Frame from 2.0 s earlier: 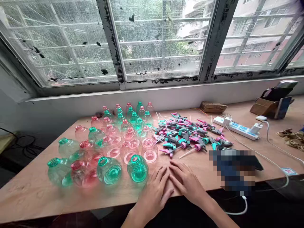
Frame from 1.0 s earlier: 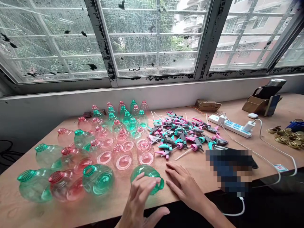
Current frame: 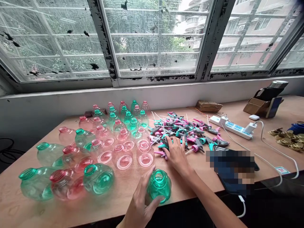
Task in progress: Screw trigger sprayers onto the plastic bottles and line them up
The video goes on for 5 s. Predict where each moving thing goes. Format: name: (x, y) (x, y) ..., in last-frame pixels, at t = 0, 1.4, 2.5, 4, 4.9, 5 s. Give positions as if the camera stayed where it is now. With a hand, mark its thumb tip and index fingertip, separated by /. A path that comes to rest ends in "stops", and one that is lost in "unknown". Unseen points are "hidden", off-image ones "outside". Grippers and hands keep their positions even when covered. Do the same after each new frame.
green plastic bottle: (159, 186) (154, 177) (160, 182) (155, 179) stops
teal and grey trigger sprayer: hidden (214, 165) (189, 181) (184, 183) (185, 181) (186, 182)
left hand: (159, 195)/(154, 172) (155, 182)/(143, 162) (161, 197)/(153, 168) (154, 203)/(142, 161) (156, 201)/(141, 161) (158, 205)/(145, 162)
right hand: (166, 146)/(164, 137) (209, 166)/(203, 161) (181, 183)/(178, 171) (175, 185)/(174, 176) (176, 180)/(176, 174) (176, 179)/(176, 174)

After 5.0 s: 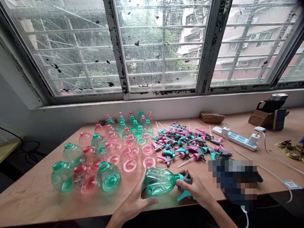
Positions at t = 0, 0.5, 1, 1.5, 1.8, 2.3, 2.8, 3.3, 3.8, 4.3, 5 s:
left hand: (159, 201)/(149, 164) (157, 199)/(145, 164) (156, 196)/(146, 165) (155, 195)/(147, 165) (156, 197)/(147, 163) (157, 196)/(148, 163) (156, 195)/(146, 163) (156, 193)/(147, 162) (156, 197)/(146, 163) stops

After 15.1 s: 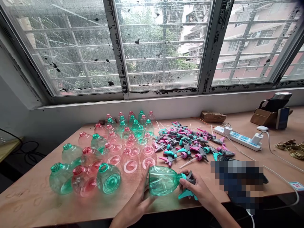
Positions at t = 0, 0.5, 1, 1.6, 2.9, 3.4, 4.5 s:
green plastic bottle: (163, 181) (164, 181) (163, 181) (163, 182) (163, 180) (164, 182) (162, 190)
teal and grey trigger sprayer: (189, 184) (189, 183) (189, 183) (188, 183) (188, 184) (189, 183) (192, 201)
left hand: (157, 195)/(148, 164) (158, 196)/(149, 164) (159, 199)/(148, 165) (157, 197)/(147, 164) (157, 195)/(147, 163) (159, 200)/(148, 164) (152, 198)/(152, 178)
right hand: (179, 178)/(180, 175) (180, 178)/(181, 175) (180, 178)/(180, 174) (179, 178)/(180, 175) (179, 179)/(180, 176) (180, 177)/(180, 174) (179, 185)/(182, 197)

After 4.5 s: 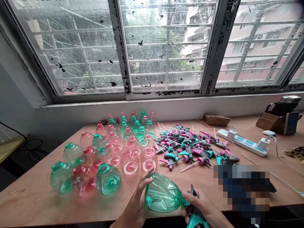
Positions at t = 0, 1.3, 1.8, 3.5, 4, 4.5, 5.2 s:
green plastic bottle: (163, 194) (163, 193) (161, 192) (165, 118) stops
teal and grey trigger sprayer: (194, 207) (195, 204) (195, 206) (168, 109) stops
pink plastic bottle: (153, 118) (153, 118) (153, 118) (153, 118) (152, 119) (160, 110) (160, 191)
left hand: (152, 203)/(152, 181) (152, 209)/(147, 169) (153, 216)/(146, 170) unknown
right hand: (181, 190)/(183, 203) (184, 203)/(183, 199) (180, 211)/(180, 198) (166, 112)/(167, 109) (154, 115)/(154, 113) (164, 102)/(165, 101) (200, 166)/(198, 154)

